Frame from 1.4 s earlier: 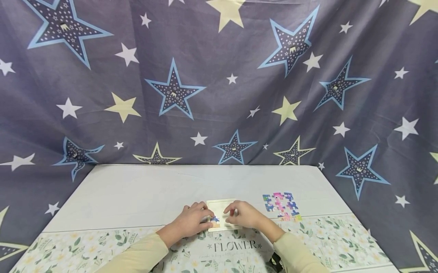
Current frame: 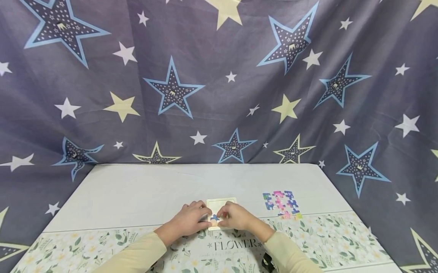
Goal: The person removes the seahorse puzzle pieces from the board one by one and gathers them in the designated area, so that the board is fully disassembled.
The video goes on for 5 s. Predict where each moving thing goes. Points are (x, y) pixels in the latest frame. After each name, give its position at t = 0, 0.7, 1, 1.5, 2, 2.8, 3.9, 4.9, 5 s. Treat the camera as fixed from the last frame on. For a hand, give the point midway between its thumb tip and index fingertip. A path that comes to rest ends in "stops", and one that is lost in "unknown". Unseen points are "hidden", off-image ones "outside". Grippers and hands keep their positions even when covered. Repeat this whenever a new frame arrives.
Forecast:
blue and peach puzzle piece: (214, 221) (215, 220) (215, 220) (214, 220) (214, 220) (219, 219) (234, 218) (248, 216) (250, 216)
right hand: (213, 220) (213, 221) (214, 221) (214, 221) (213, 221) (217, 220) (233, 216) (247, 215) (248, 215)

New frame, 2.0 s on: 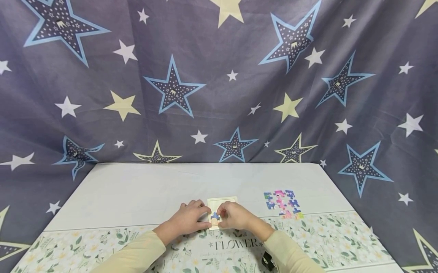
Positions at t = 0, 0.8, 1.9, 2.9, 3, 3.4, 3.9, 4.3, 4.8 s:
blue and peach puzzle piece: (215, 220) (220, 219) (235, 218) (249, 215) (251, 215) (255, 216) (261, 216) (265, 216) (268, 217)
right hand: (214, 221) (218, 219) (234, 216) (248, 215) (249, 215) (253, 215) (259, 216) (262, 216) (266, 216)

